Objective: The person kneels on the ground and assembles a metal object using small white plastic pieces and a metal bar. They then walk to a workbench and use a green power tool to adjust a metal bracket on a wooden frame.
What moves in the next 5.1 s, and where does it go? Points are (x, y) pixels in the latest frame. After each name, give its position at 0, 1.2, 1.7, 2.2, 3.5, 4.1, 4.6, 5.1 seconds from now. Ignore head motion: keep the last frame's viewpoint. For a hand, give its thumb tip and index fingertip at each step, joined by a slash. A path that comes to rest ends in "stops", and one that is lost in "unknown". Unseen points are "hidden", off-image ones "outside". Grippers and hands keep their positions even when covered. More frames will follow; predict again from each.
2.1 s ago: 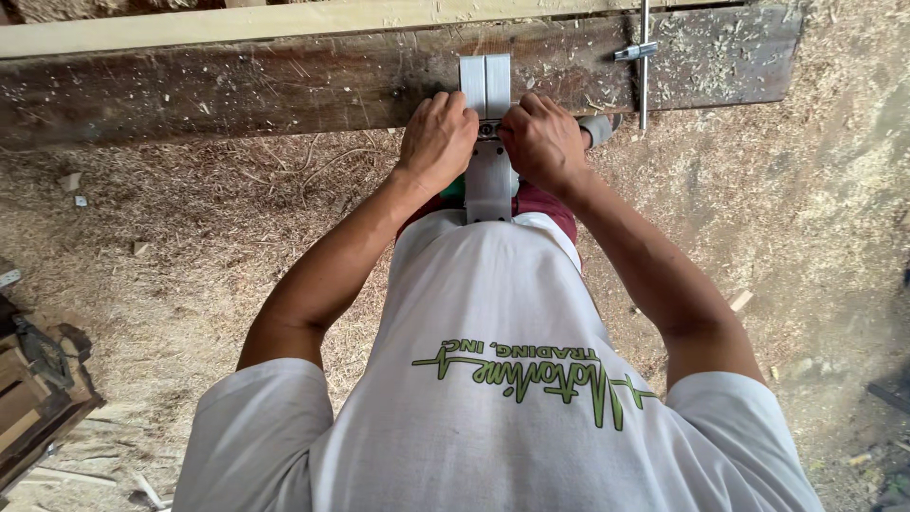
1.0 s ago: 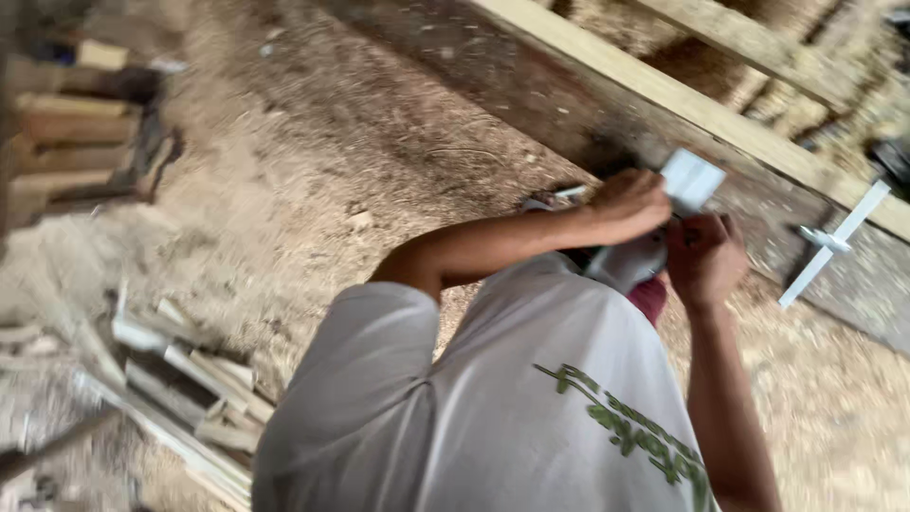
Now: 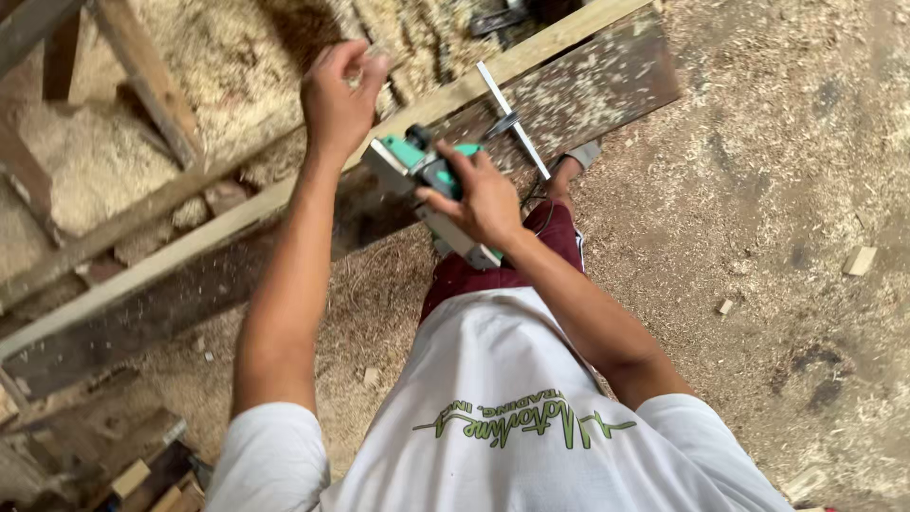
metal try square: hidden (254, 124) (343, 311) (303, 343) (431, 200) (422, 192) (415, 178) (424, 178)
left hand: (381, 71)/(363, 54) (102, 189)/(100, 160) (301, 342)/(314, 337) (278, 386)/(289, 383) (441, 222)/(422, 198) stops
right hand: (417, 195)/(437, 140) (423, 170)/(453, 129) (414, 171)/(427, 133) (426, 156)/(433, 126) (447, 159)/(441, 130) stops

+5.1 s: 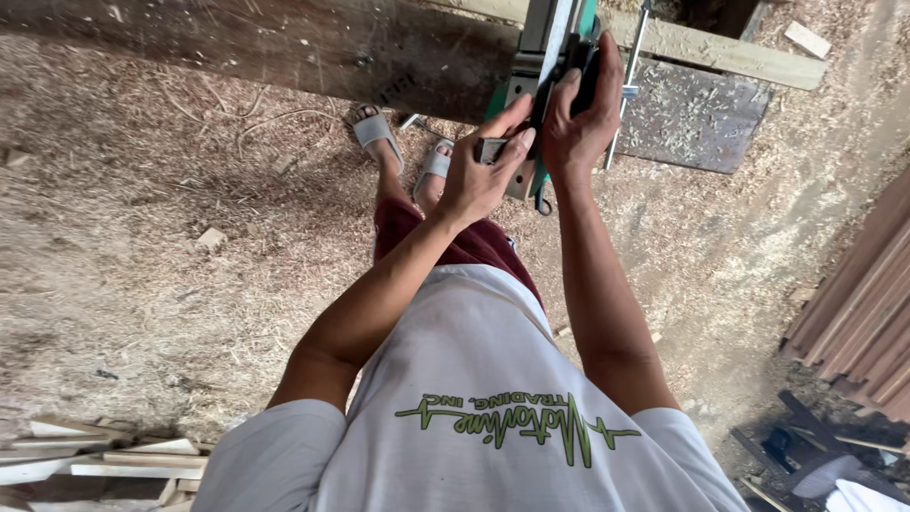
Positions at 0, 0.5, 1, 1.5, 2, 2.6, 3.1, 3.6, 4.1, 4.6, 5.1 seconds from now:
metal try square: (546, 74) (545, 74) (545, 72) (548, 73) (549, 67) (549, 64) (550, 66) (505, 64) (508, 57) stops
left hand: (527, 139)/(523, 100) (528, 138)/(525, 99) (529, 142)/(523, 103) (528, 142)/(524, 99) (529, 141)/(525, 101) (528, 141)/(524, 99) (527, 143)/(524, 101) (494, 129)/(486, 95) (493, 123)/(486, 91) stops
right hand: (578, 70)/(607, 31) (581, 73)/(608, 36) (532, 80)/(611, 29) (534, 77)/(607, 33) (536, 77)/(603, 34) (536, 78)/(601, 35) (535, 82)/(599, 41) (568, 60)/(599, 37) stops

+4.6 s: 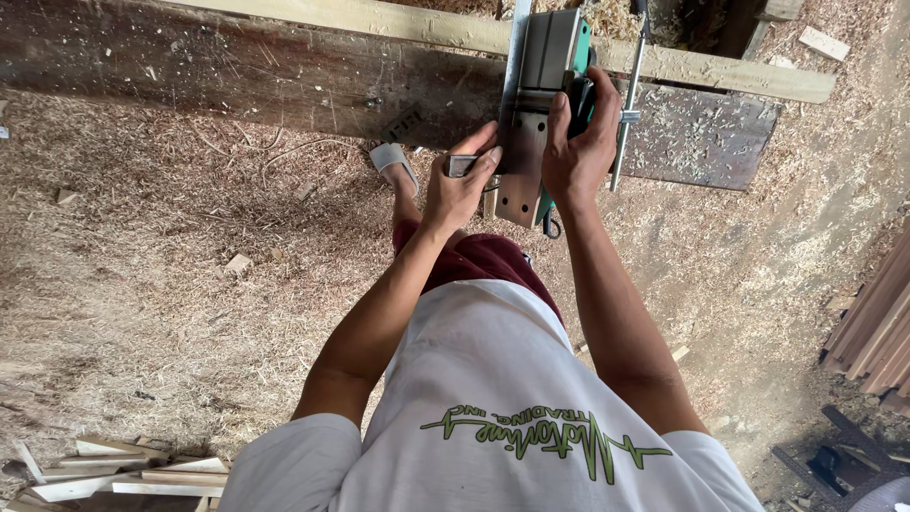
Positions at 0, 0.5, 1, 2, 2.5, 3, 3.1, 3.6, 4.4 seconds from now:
metal try square: (509, 91) (509, 90) (509, 90) (518, 94) (541, 101) (543, 100) stops
left hand: (496, 153)/(491, 124) (495, 154)/(493, 125) (494, 155)/(490, 125) (507, 163)/(502, 132) (525, 173)/(523, 140) (525, 171)/(523, 140) stops
right hand: (563, 95)/(593, 71) (564, 96)/(595, 69) (575, 96)/(591, 70) (564, 99)/(590, 71) (529, 111)/(597, 70) (533, 109)/(596, 72) (533, 109)/(595, 73) (557, 102)/(597, 70) (577, 96)/(596, 71)

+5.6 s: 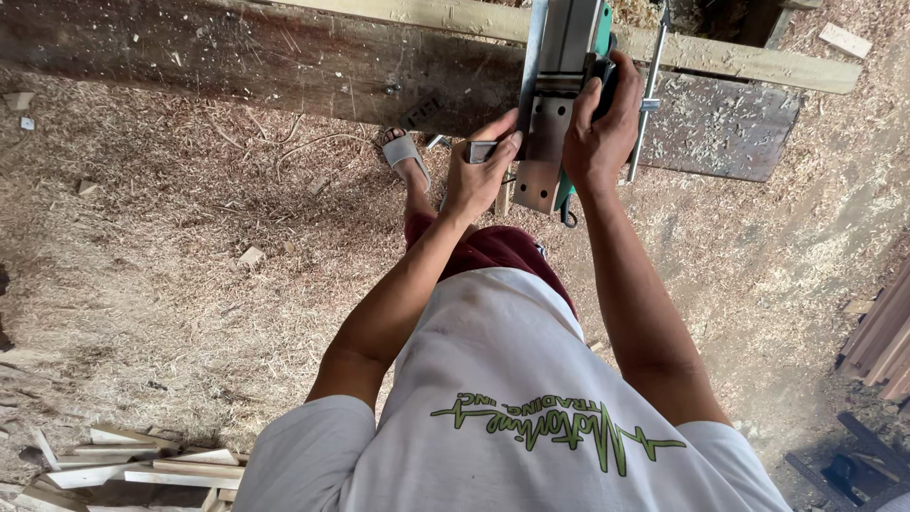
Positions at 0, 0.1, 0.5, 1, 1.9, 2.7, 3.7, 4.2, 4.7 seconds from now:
green electric hand planer: (560, 97) (560, 99) (558, 99) (560, 97) (561, 102) (561, 95) (552, 112) (547, 153) (526, 193)
metal try square: (528, 80) (528, 82) (527, 81) (530, 76) (527, 80) (527, 81) (305, 57) (305, 67) (305, 67)
left hand: (514, 141)/(511, 114) (514, 141)/(511, 114) (514, 138)/(512, 112) (514, 139)/(514, 114) (510, 143)/(508, 116) (509, 143)/(508, 116) (306, 86)/(302, 81) (351, 142)/(331, 128) (497, 217)/(491, 189)
right hand: (598, 83)/(612, 59) (598, 81)/(614, 55) (597, 83)/(612, 56) (596, 77)/(611, 55) (598, 80)/(614, 53) (596, 80)/(612, 54) (572, 92)/(628, 60) (569, 152)/(607, 124) (568, 197)/(571, 173)

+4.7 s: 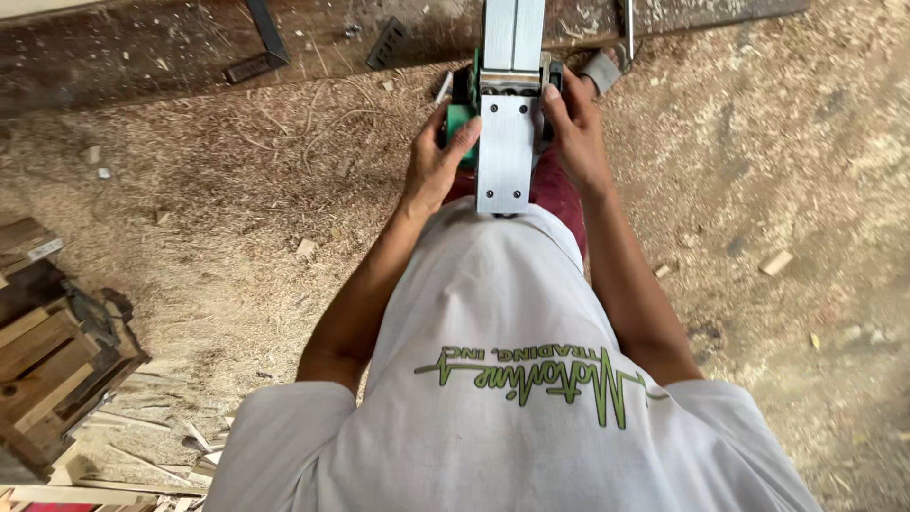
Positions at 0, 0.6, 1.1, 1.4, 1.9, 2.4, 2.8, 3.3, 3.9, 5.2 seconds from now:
green electric hand planer: (506, 102) (503, 91) (506, 80) (510, 70) (514, 69) (519, 66) (523, 70) stops
metal T-handle socket wrench: (628, 21) (628, 21) (628, 21) (628, 21) (628, 21) outside (605, 37) (580, 42) (573, 44) (552, 50)
left hand: (474, 132)/(469, 108) (476, 123)/(442, 98) (481, 109)/(459, 86) (488, 98)/(445, 55) (493, 69)/(465, 31) (503, 58)/(469, 21) (497, 49)/(476, 25) (499, 49)/(475, 22) (508, 49)/(479, 22) (513, 50)/(477, 24)
right hand: (554, 95)/(556, 69) (550, 73)/(549, 59) (552, 53)/(550, 39) (558, 44)/(549, 33) (571, 31)/(568, 24) outside (599, 53)/(581, 59) (585, 59)/(563, 72) (571, 52)/(552, 66) (556, 69)/(530, 76)

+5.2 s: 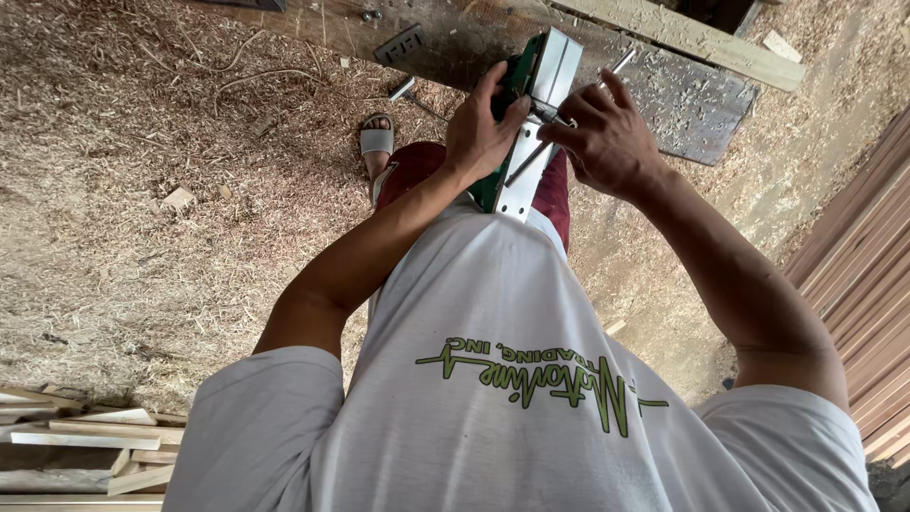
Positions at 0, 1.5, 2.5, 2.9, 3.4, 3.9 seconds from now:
metal T-handle socket wrench: (564, 121) (558, 105) (561, 118) (554, 107) (547, 113) (542, 111)
right hand: (562, 138)/(539, 134) (558, 131)/(526, 126) (549, 132)/(539, 129) (564, 138)/(543, 132) (531, 122)/(512, 110) (514, 124)/(518, 108)

